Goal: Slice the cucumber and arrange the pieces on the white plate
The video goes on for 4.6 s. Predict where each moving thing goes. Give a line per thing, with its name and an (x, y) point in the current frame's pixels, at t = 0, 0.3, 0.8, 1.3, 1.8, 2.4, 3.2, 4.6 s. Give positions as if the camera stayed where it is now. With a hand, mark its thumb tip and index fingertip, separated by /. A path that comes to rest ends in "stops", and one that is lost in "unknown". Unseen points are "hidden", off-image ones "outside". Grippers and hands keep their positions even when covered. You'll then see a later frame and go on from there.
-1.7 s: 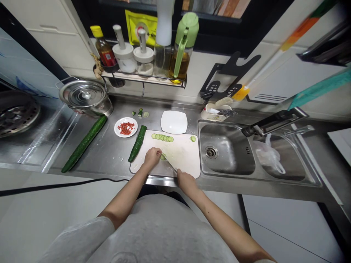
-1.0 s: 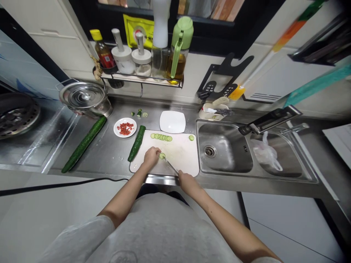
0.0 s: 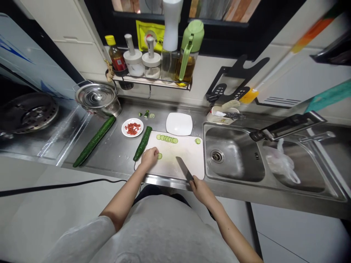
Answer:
kitchen knife: (185, 170) (184, 170) (189, 168) (194, 169) (192, 168) (179, 167) (177, 167) (178, 171)
cucumber slice: (175, 141) (175, 141) (175, 141) (176, 141) (174, 150) (167, 157) stops
left hand: (156, 155)/(158, 154) (151, 153)/(154, 153) (168, 146)/(169, 144) (175, 141)/(177, 140) (169, 148)/(172, 148) (162, 154)/(164, 153) (163, 154)/(165, 154) (162, 154)/(165, 155)
right hand: (191, 181)/(191, 182) (190, 180)/(190, 181) (194, 178)/(194, 179) (199, 180)/(198, 180) (197, 179)/(196, 180) (187, 178)/(186, 178) (184, 175)/(182, 175) (188, 183)/(186, 182)

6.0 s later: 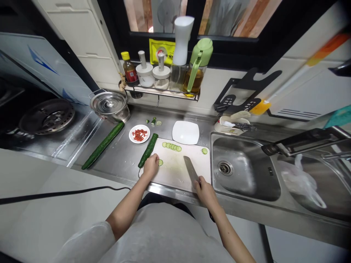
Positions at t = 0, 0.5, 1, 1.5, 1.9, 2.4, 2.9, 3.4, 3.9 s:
kitchen knife: (192, 172) (194, 171) (197, 174) (193, 174) (184, 176) (181, 174) (180, 175) (181, 175) (186, 181)
cucumber slice: (179, 148) (179, 148) (179, 149) (175, 160) (172, 163) (171, 163) (172, 164) stops
left hand: (156, 161)/(159, 160) (166, 156)/(167, 154) (178, 148)/(179, 147) (172, 160)/(173, 158) (168, 160)/(170, 160) (169, 160)/(171, 160) stops
right hand: (196, 181)/(197, 179) (198, 181)/(198, 180) (202, 185)/(201, 185) (198, 185)/(198, 186) (191, 187)/(189, 186) (188, 184)/(186, 184) (189, 186)/(185, 183) (189, 187)/(186, 183) (195, 192)/(191, 189)

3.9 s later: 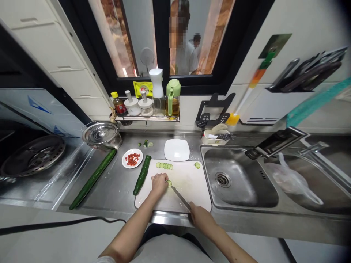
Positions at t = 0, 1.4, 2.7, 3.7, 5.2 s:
kitchen knife: (184, 201) (189, 196) (189, 194) (179, 193) (183, 199)
cucumber slice: (169, 183) (155, 185) hidden hidden hidden
cucumber slice: (171, 167) (171, 167) (170, 181) stops
left hand: (165, 182)/(168, 181) (155, 188)/(156, 180) (166, 181)/(167, 178) stops
right hand: (194, 211)/(190, 210) (195, 204)/(195, 206) (196, 204)/(195, 203) (189, 203)/(186, 201) (195, 212)/(191, 208)

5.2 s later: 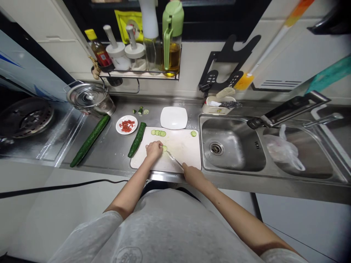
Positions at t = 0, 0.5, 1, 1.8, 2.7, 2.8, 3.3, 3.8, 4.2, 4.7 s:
kitchen knife: (177, 162) (178, 162) (179, 162) (179, 161) (179, 162) (178, 161) (174, 159) (171, 158) stops
cucumber slice: (165, 148) (160, 149) (151, 150) hidden hidden hidden hidden hidden hidden hidden
cucumber slice: (163, 134) (163, 134) (163, 134) (163, 134) (163, 139) (162, 142) (162, 149) stops
left hand: (161, 148)/(162, 146) (158, 149)/(157, 147) (147, 151)/(148, 150) (154, 140)/(155, 139) (159, 138)/(161, 136) (159, 142)/(161, 140) (158, 147)/(160, 147) stops
right hand: (187, 172)/(184, 169) (187, 172)/(185, 171) (186, 171)/(185, 170) (185, 170)/(184, 170) (186, 170)/(184, 170) (185, 170)/(184, 170) (181, 167)/(180, 167) (178, 166)/(177, 165) stops

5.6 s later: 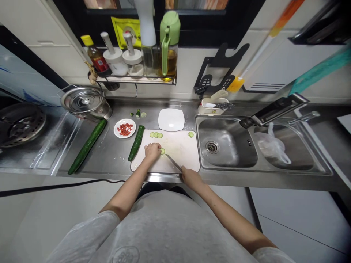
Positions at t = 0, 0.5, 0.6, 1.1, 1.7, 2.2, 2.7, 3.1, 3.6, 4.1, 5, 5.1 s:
kitchen knife: (175, 164) (178, 163) (178, 162) (178, 163) (178, 162) (178, 162) (179, 162) (178, 162) (176, 159) (171, 160) stops
cucumber slice: (162, 150) (163, 151) (163, 152) (159, 155) (150, 152) hidden hidden hidden hidden hidden hidden hidden
cucumber slice: (160, 135) (160, 135) (160, 135) (160, 135) (160, 135) (160, 135) (161, 134) (160, 137) (162, 151) stops
left hand: (159, 150)/(160, 149) (161, 152)/(160, 149) (160, 152)/(160, 150) (156, 153)/(156, 151) (145, 150)/(146, 149) (149, 147)/(149, 146) (159, 135)/(160, 132) (158, 136)/(159, 136) (158, 149)/(161, 149) stops
right hand: (184, 174)/(183, 173) (184, 171)/(185, 170) (184, 171)/(185, 170) (184, 171)/(185, 170) (184, 171)/(185, 169) (184, 171)/(185, 170) (185, 171)/(185, 170) (185, 171)/(185, 170) (182, 169)/(182, 167) (178, 167)/(177, 166) (179, 170)/(175, 166) (179, 170)/(175, 166)

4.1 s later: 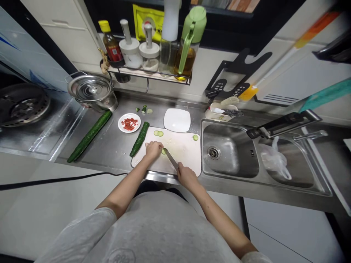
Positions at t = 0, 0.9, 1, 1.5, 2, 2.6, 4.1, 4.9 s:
kitchen knife: (173, 161) (171, 160) (172, 161) (174, 163) (176, 167) (182, 161) (181, 158) (182, 158)
cucumber slice: (164, 151) (164, 151) (165, 151) (164, 151) (165, 151) (166, 151) (152, 149) (153, 151)
left hand: (160, 147)/(163, 148) (160, 148)/(163, 148) (160, 148)/(163, 149) (160, 148)/(163, 148) (161, 149)/(163, 149) (164, 150)/(163, 148) (147, 148)/(149, 146) (161, 134)/(160, 132)
right hand: (179, 169)/(178, 168) (180, 172)/(176, 168) (180, 172)/(176, 168) (182, 174)/(178, 170) (185, 180)/(182, 176) (187, 170)/(187, 168) (186, 167)/(186, 167) (186, 167)/(186, 167)

